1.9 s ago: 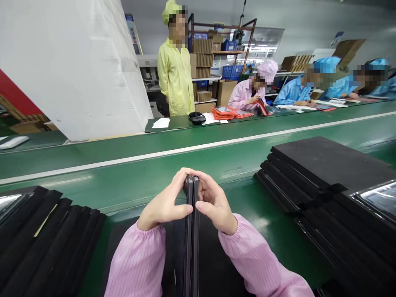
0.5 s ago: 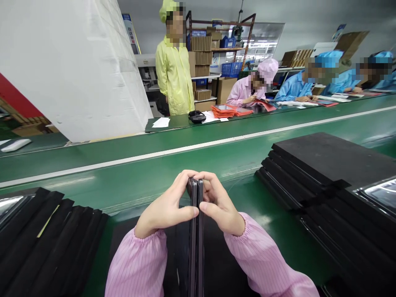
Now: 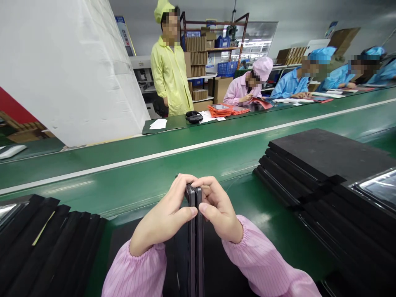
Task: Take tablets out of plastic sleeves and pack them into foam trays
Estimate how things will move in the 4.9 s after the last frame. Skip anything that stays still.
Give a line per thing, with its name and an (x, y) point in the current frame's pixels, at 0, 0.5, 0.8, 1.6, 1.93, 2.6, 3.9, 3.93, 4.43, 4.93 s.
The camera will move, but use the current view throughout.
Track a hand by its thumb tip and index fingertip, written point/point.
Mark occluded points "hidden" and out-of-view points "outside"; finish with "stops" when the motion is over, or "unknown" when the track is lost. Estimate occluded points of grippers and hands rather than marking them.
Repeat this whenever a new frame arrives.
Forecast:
grey tablet in clear film: (199, 238) (201, 242) (207, 236) (190, 211) (197, 205) (198, 200) (197, 209) (197, 210) (137, 240) (152, 258)
grey tablet in clear film: (190, 238) (184, 240) (188, 237) (179, 214) (187, 208) (188, 203) (187, 212) (186, 213) hidden hidden
left hand: (195, 203)/(200, 190) (171, 177)/(172, 170) (181, 176)/(190, 187) (156, 165)/(173, 173) (163, 167)/(175, 172) (166, 164)/(175, 169) (162, 165)/(178, 167) (162, 166)/(178, 169) (117, 170)/(143, 189) unknown
right hand: (199, 203)/(194, 187) (186, 222)/(194, 194) (189, 218)/(198, 191) (186, 223)/(184, 180) (200, 213)/(187, 180) (202, 207)/(190, 175) (201, 215)/(187, 181) (200, 216)/(186, 183) (193, 227)/(193, 201) (178, 258)/(179, 254)

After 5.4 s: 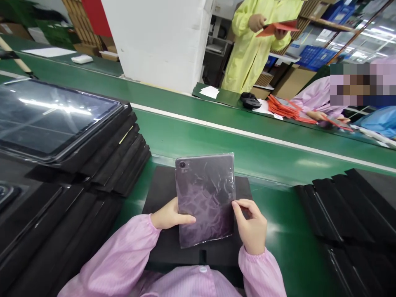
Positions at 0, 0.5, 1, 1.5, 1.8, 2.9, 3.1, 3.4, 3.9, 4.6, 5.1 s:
grey tablet in clear film: (206, 199) (205, 193) (201, 197) (197, 201) (202, 205) (257, 210) (254, 210) (256, 206) stops
grey tablet in clear film: hidden hidden hidden hidden hidden (190, 202) (190, 199) (193, 204) (197, 203) (199, 197) (189, 192)
right hand: (234, 203)/(233, 205) (184, 224)/(183, 231) (172, 270)/(173, 273) (227, 218)/(228, 208) (227, 223)/(224, 220) (236, 239)/(233, 226) (236, 240)/(240, 221) (236, 237)/(244, 215) (227, 205)/(225, 206) (166, 269)/(167, 276) (157, 272)/(160, 271)

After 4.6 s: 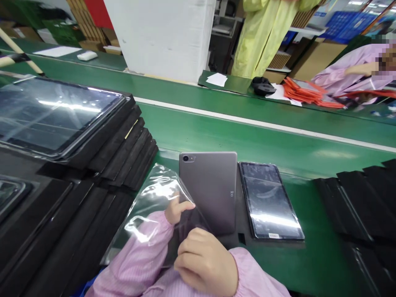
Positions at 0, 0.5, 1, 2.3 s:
grey tablet in clear film: (209, 191) (197, 186) (200, 192) (205, 198)
left hand: (192, 201)/(191, 196) (174, 187)/(175, 185) (184, 191)/(182, 190) (189, 189)/(193, 183)
right hand: (176, 262)/(178, 268) (168, 263)/(172, 262) (231, 200)/(231, 199) (263, 208)/(260, 196)

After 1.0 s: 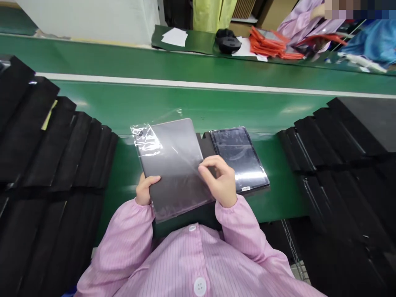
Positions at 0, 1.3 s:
left hand: (157, 172)/(156, 171) (159, 168)/(166, 162)
right hand: (201, 168)/(200, 167) (232, 167)/(229, 157)

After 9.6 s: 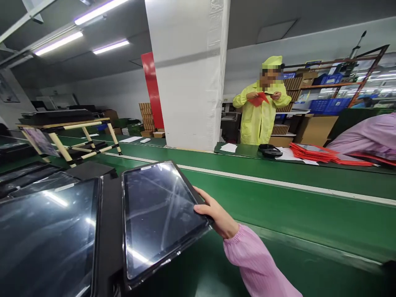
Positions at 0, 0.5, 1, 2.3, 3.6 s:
black foam tray with two tablets: (111, 235) (194, 259) (246, 274) (253, 241) (253, 241)
clear plastic film: (46, 243) (161, 251) (212, 254) (223, 252) (222, 251)

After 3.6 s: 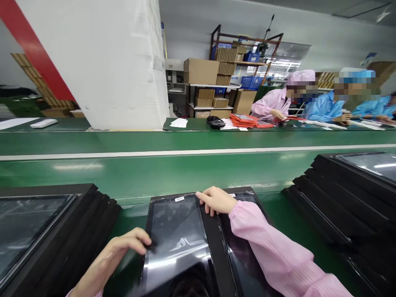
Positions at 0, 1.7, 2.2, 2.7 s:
clear plastic film: (176, 243) hidden hidden (163, 275)
left hand: (115, 251)/(143, 251) (147, 267)/(149, 210) (137, 255)/(149, 210) (137, 232)/(151, 209)

